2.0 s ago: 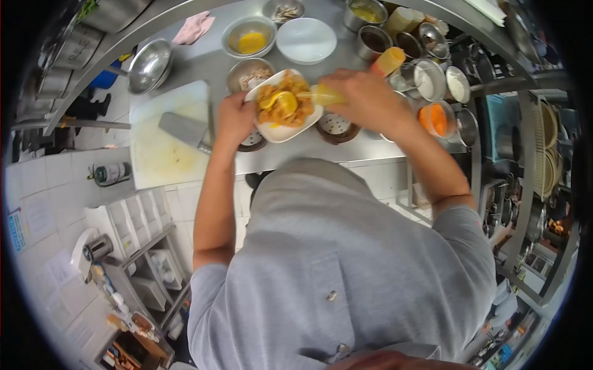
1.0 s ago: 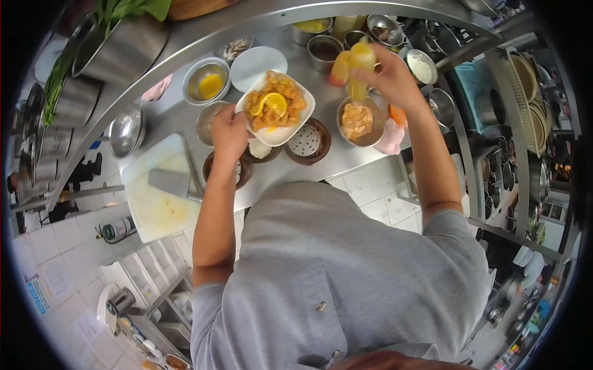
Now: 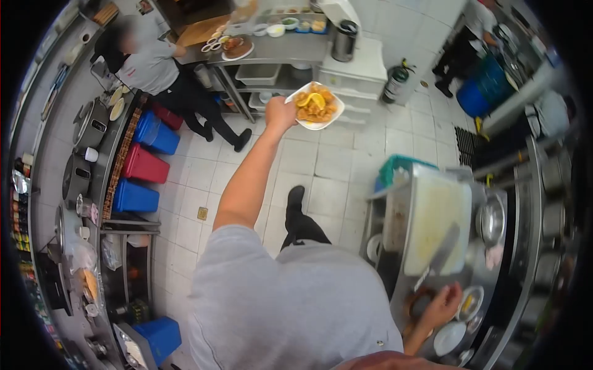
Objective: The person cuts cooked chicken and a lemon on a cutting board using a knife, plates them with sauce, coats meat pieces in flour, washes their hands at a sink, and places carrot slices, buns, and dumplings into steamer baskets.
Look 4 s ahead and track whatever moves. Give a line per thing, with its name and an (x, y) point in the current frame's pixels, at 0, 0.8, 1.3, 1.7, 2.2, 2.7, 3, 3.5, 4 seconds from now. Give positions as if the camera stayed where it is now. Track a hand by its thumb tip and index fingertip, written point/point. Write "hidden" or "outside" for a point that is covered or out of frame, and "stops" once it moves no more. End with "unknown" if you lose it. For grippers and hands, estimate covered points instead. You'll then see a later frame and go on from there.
white plate of lemon chicken: (315, 105) (272, 42) (272, 42) hidden hidden hidden hidden hidden hidden
steel cleaver: (442, 252) (442, 252) (442, 252) (454, 244) (441, 258) (434, 233) (423, 251) (418, 158) (448, 173)
left hand: (291, 104)/(292, 110) (261, 51)/(262, 53) (304, 184)/(300, 189) (440, 206)/(443, 198) (434, 217)/(446, 209) (429, 154)/(431, 156) (405, 120)/(405, 121) (407, 132)/(421, 134) (453, 149)/(464, 150)
right hand: (447, 290)/(454, 284) (347, 241)/(350, 244) (379, 265)/(390, 261) (443, 268)/(446, 266) (424, 277)/(422, 279) (420, 238)/(415, 244) (410, 248)/(402, 255) (405, 162)/(400, 164) (430, 181)/(430, 181)

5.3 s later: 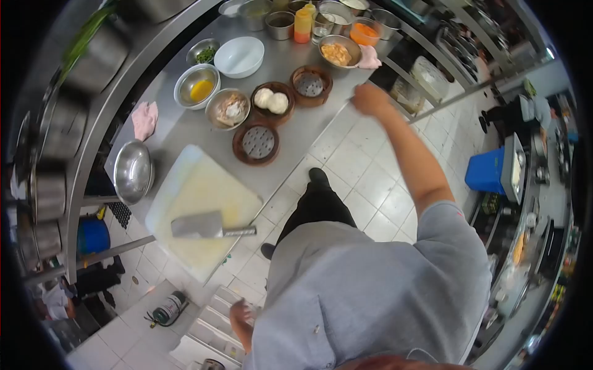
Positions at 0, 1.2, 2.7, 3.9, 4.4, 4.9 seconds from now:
bamboo steamer with white buns: (272, 102) (276, 100) (220, 29) stops
pink cloth: (369, 57) (338, 85) (377, 66) (364, 38) (391, 63) (391, 63)
steel bowl of marinated meat: (339, 53) (339, 53) (339, 53) (339, 52) (380, 118) (311, 134)
left hand: (245, 297)/(247, 299) (271, 76)/(274, 71) (215, 27)/(209, 30) (327, 54)/(321, 57) (377, 134)/(374, 136) (327, 146)/(324, 152)
right hand: (352, 100)/(358, 98) (339, 93)/(334, 80) (385, 82)/(375, 72) (359, 54)/(352, 42) (392, 129)/(375, 126) (322, 140)/(296, 137)

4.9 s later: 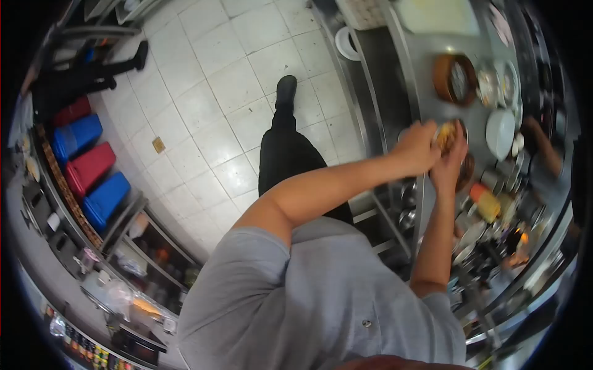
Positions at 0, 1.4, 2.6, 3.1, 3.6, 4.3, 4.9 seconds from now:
steel bowl of marinated meat: (450, 139) (451, 140) (447, 175) (432, 174) (420, 148) stops
steel bowl of flour: hidden (285, 18) (463, 114) stops
piece of marinated meat: hidden hidden (460, 175) (476, 115) (448, 112) (457, 103) (455, 111)
left hand: (434, 146)/(428, 138) (278, 35)/(272, 28) (436, 169)/(434, 163) (416, 161)/(412, 160) (395, 144)/(390, 145) stops
right hand: (433, 144)/(455, 123) (440, 136)/(450, 119) (462, 189)/(462, 175) (477, 126)/(472, 114) (456, 116)/(455, 97) (457, 110)/(459, 91) (463, 119)/(458, 104)

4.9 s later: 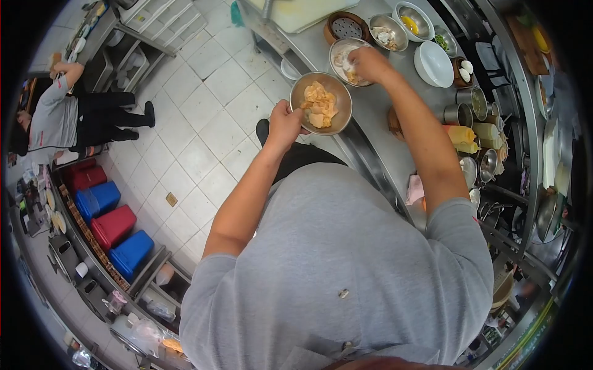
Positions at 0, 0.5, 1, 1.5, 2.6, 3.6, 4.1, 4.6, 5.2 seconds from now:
steel bowl of marinated meat: (321, 104) (322, 104) (332, 114) (354, 119) (344, 118) (320, 109) stops
piece of marinated meat: (349, 65) (346, 65) (354, 56) (352, 104) (332, 119) (309, 113) stops
piece of marinated meat: hidden hidden hidden hidden (350, 112) (345, 65) (341, 63) (350, 55) (346, 61)
piece of marinated meat: hidden hidden hidden hidden (351, 133) (328, 118) stops
left hand: (300, 110)/(296, 112) (302, 110)/(296, 113) (311, 117)/(307, 119) (336, 123)/(334, 122) (325, 120)/(325, 119) (301, 115)/(297, 116) stops
right hand: (359, 66)/(350, 59) (355, 70)/(347, 56) (358, 63)/(356, 52) (357, 107)/(358, 96) (357, 118)/(355, 109) (348, 63)/(347, 56) (347, 64)/(341, 55) (354, 62)/(349, 50) (348, 70)/(342, 56)

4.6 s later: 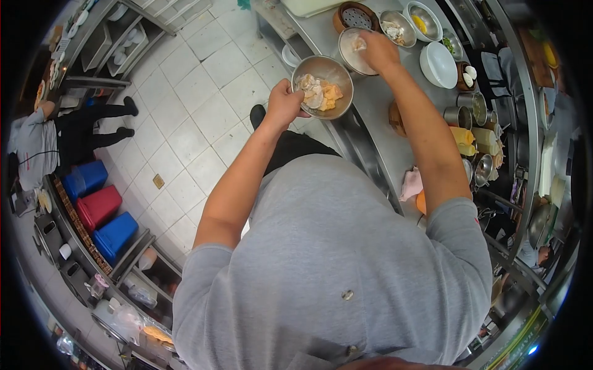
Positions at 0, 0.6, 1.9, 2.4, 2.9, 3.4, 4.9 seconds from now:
steel bowl of marinated meat: (322, 88) (323, 90) (326, 89) (325, 85) (320, 86) (322, 85) (315, 74)
piece of marinated meat: (359, 43) (354, 48) (320, 88) (315, 86) (313, 86) (313, 86) (306, 77)
piece of marinated meat: (331, 96) (331, 98) hidden (370, 45) (360, 53) (350, 48) (370, 42)
left hand: (303, 92)/(297, 93) (304, 94)/(297, 95) (307, 96)/(309, 90) (304, 93)/(305, 90) (300, 92)/(299, 91) (301, 92)/(301, 90) (295, 83)/(291, 84)
right hand: (361, 51)/(358, 38) (354, 58)/(350, 44) (342, 86)/(340, 78) (371, 48)/(372, 35) (361, 56)/(353, 49) (349, 56)/(350, 43) (364, 49)/(368, 35)

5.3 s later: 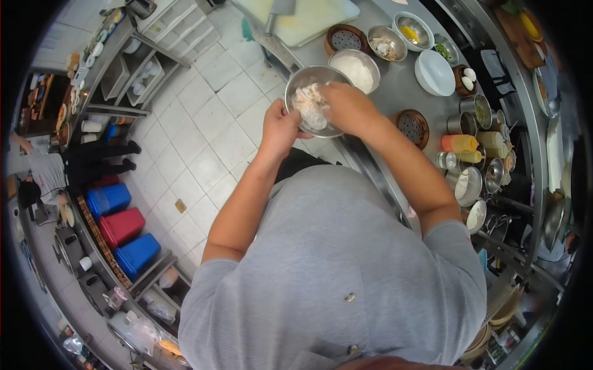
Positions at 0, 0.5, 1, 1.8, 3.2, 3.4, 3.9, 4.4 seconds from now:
steel bowl of marinated meat: (318, 102) (338, 33) (380, 4) outside outside outside hidden hidden
steel bowl of flour: (354, 72) (354, 72) (354, 72) (294, 107) hidden hidden hidden hidden
piece of marinated meat: (313, 96) (344, 23) hidden hidden hidden hidden hidden hidden
left hand: (299, 112)/(300, 107) (319, 22)/(323, 22) outside (287, 87)/(289, 89) (244, 97)/(239, 91) (286, 131)/(286, 130) (304, 205)/(304, 201) (323, 329)/(324, 324)
right hand: (329, 103)/(322, 86) (370, 3)/(364, 1) (426, 137)/(426, 129) (262, 230)/(265, 224) (183, 214)/(183, 212) (204, 239)/(206, 237) (220, 279)/(221, 277) (216, 268)/(216, 268)

